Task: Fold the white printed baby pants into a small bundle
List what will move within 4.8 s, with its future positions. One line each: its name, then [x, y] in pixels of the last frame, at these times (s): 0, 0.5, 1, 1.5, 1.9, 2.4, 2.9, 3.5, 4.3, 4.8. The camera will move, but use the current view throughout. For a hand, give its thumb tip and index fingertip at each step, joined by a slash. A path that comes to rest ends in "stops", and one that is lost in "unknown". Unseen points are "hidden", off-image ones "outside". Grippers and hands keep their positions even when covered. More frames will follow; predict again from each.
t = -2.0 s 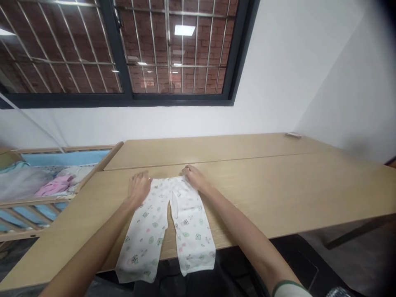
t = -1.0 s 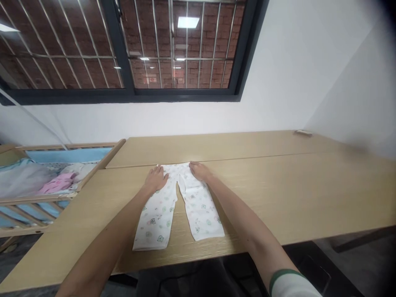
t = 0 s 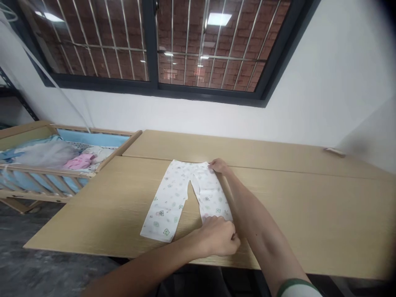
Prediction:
white printed baby pants: [189, 195] [177, 194] [169, 198] [167, 198] [168, 193] [168, 193] [168, 193] [168, 193] [187, 205] [197, 220]
left hand: [233, 237]/[227, 243] [196, 222]/[192, 239] [151, 223]/[145, 238] [143, 227]/[138, 238] [163, 247]/[166, 224] [168, 252]/[168, 236] [166, 252]/[171, 229] [182, 252]/[189, 233] [168, 256]/[180, 249] [170, 260]/[179, 258]
right hand: [208, 166]/[210, 167] [192, 153]/[197, 151] [174, 159]/[176, 154] [168, 159]/[170, 157] [144, 196]/[140, 181] [149, 230]/[138, 219] [166, 181]/[162, 173] [176, 167]/[173, 161] [192, 269]/[187, 242] [208, 252]/[196, 249]

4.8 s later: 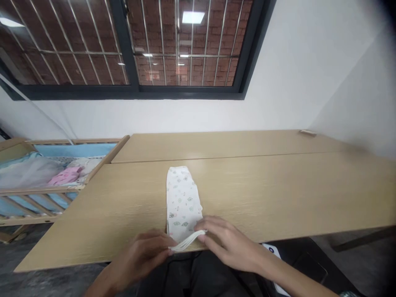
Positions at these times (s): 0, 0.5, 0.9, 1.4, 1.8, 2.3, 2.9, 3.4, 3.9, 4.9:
white printed baby pants: [183, 205] [181, 184] [180, 182] [179, 181] [179, 181] [179, 181] [179, 181] [181, 183] [181, 178] [181, 179]
left hand: [169, 251]/[178, 247] [173, 166]/[172, 164] [172, 164]/[173, 164] [183, 203]/[177, 193] [185, 211]/[178, 202] [183, 210]/[177, 197] [170, 199]/[173, 198] [173, 199]/[173, 193] [171, 179]/[168, 182] [183, 182]/[174, 170]
right hand: [203, 236]/[192, 235] [189, 165]/[190, 162] [185, 165]/[185, 165] [173, 173]/[169, 165] [165, 197]/[157, 190] [171, 175]/[167, 167] [183, 174]/[181, 173] [193, 189]/[186, 187] [189, 174]/[191, 174] [181, 180]/[180, 170]

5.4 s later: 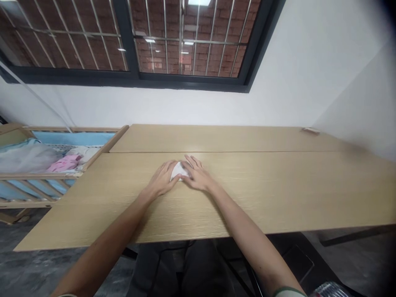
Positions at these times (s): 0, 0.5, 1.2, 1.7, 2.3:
left hand: [180, 176]/[177, 163] [172, 169]/[175, 166] [172, 172]/[168, 167] [186, 187]/[189, 176] [186, 186]/[183, 174]
right hand: [182, 176]/[182, 162] [187, 168]/[188, 158] [178, 156]/[181, 151] [170, 180]/[160, 175] [176, 165]/[171, 158]

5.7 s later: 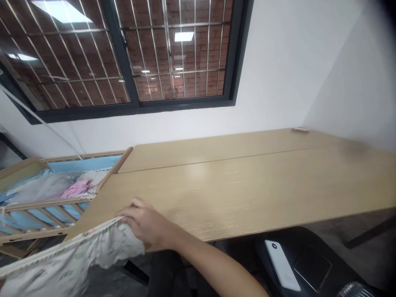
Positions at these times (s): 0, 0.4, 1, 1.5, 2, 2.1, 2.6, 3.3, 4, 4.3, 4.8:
white printed baby pants: [80, 262] [149, 201] [177, 206] [179, 199] [184, 194] [183, 192] [180, 192] [166, 191] [158, 196] [155, 188] [155, 188]
right hand: [121, 220]/[115, 220] [169, 153]/[169, 148] [193, 167]/[189, 163] [192, 170]/[190, 169] [193, 164]/[193, 161] [193, 164]/[194, 161] [194, 167]/[196, 167] [176, 157]/[178, 156] [152, 169]/[152, 168] [134, 211]/[126, 203] [152, 213]/[144, 203]

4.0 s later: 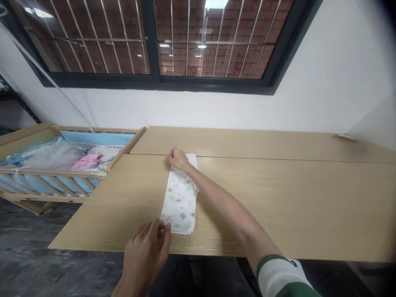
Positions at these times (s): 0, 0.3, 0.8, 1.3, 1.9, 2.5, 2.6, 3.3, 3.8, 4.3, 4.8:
white printed baby pants: [181, 195] [186, 190] [186, 190] [186, 190] [186, 190] [205, 206] [208, 211] [212, 190] [199, 185] stops
left hand: [166, 225]/[165, 232] [179, 241]/[184, 230] [179, 244]/[185, 227] [177, 245]/[187, 228] [185, 248]/[197, 235] [179, 258]/[198, 249] [179, 262]/[199, 254] [193, 170]/[192, 164] [190, 164]/[192, 162] [206, 214]/[202, 197] [204, 223]/[204, 208]
right hand: [169, 157]/[169, 155] [151, 208]/[141, 194] [168, 209]/[159, 196] [175, 170]/[173, 161] [184, 168]/[181, 160] [211, 265]/[199, 241] [216, 259]/[202, 247] [214, 170]/[210, 164] [204, 167]/[206, 164] [203, 166]/[203, 161] [183, 217]/[171, 202]

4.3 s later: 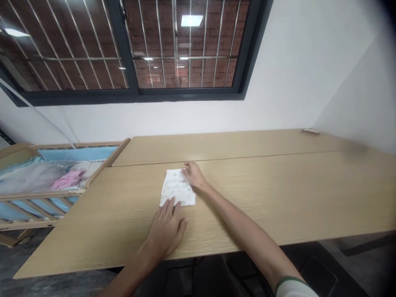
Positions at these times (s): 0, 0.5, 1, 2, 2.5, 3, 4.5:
left hand: [183, 216]/[180, 200] [183, 225]/[183, 211] [182, 224]/[180, 208] [167, 212]/[171, 204] [165, 206]/[167, 208] [169, 188]/[166, 184] [178, 185]/[172, 172]
right hand: [182, 170]/[182, 166] [158, 222]/[148, 209] [167, 198]/[161, 189] [180, 175]/[177, 167] [195, 219]/[185, 206] [190, 183]/[192, 184] [186, 183]/[186, 171]

